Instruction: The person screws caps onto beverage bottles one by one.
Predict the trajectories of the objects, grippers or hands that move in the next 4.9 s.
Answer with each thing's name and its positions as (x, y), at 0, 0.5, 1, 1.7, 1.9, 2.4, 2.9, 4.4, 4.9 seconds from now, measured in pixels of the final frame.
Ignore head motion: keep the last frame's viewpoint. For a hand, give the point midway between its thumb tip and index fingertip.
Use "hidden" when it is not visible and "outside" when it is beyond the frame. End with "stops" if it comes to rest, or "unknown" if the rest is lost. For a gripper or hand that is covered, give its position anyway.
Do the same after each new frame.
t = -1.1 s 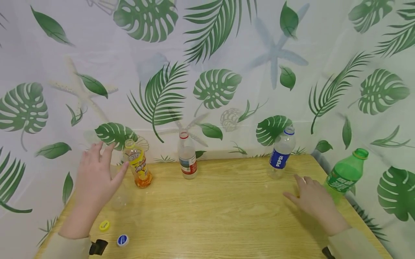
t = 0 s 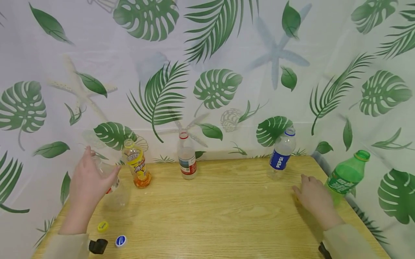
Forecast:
clear plastic bottle with red and white label: (110, 186) (108, 183) (108, 184) (108, 184) (108, 185) (107, 184) (108, 184) (159, 174) (180, 181)
left hand: (120, 154) (118, 161) (120, 167) (121, 168) (121, 169) (121, 168) (122, 169) (174, 159) (194, 168)

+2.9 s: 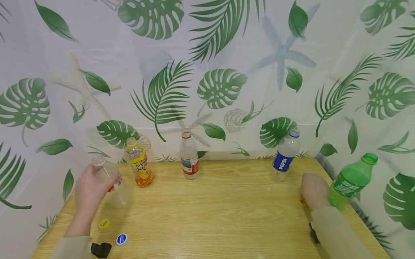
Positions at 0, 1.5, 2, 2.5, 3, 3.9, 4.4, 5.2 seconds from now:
clear plastic bottle with red and white label: (110, 183) (162, 173) (182, 181) (196, 187) (208, 196) (216, 202) stops
left hand: (125, 167) (176, 158) (197, 168) (210, 174) (221, 183) (229, 190) (233, 191) (233, 193)

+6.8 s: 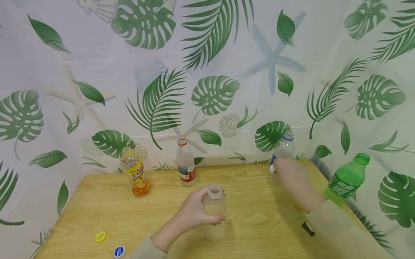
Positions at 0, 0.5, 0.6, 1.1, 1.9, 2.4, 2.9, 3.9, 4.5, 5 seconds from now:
white bottle cap: (272, 169) (258, 165) (256, 164) (244, 166) (222, 181) (214, 190) stops
right hand: (277, 171) (265, 167) (262, 166) (251, 168) (229, 178) (222, 187) (222, 187) (220, 187) (217, 183) (219, 187)

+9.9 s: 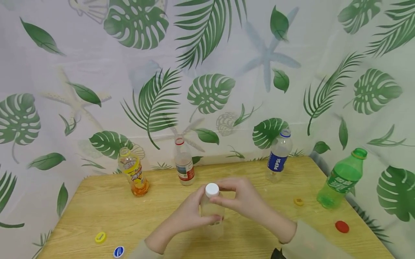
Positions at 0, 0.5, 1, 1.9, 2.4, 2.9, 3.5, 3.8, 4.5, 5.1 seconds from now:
clear plastic bottle with red and white label: (212, 211) (212, 210) (212, 211) (211, 210) (201, 204) (190, 197) (178, 193) (174, 192) stops
white bottle cap: (212, 189) (211, 188) (211, 189) (210, 188) (200, 182) (187, 176) (175, 171) (170, 170) (165, 167) (165, 166)
left hand: (226, 195) (223, 195) (220, 196) (216, 198) (208, 192) (196, 186) (185, 181) (181, 181) (177, 179) (177, 179)
right hand: (216, 188) (218, 192) (220, 196) (219, 196) (211, 190) (200, 184) (190, 178) (185, 177) (183, 176) (182, 175)

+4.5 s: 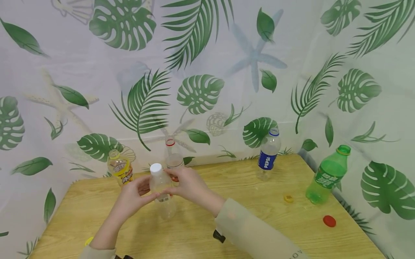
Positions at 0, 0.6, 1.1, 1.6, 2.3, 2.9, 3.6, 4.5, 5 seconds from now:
left hand: (169, 180) (168, 180) (169, 180) (168, 179) (161, 178) (145, 170) (123, 150) (122, 157) unknown
right hand: (174, 177) (174, 176) (174, 176) (171, 177) (184, 172) (208, 165) (230, 163) (259, 167) (272, 173)

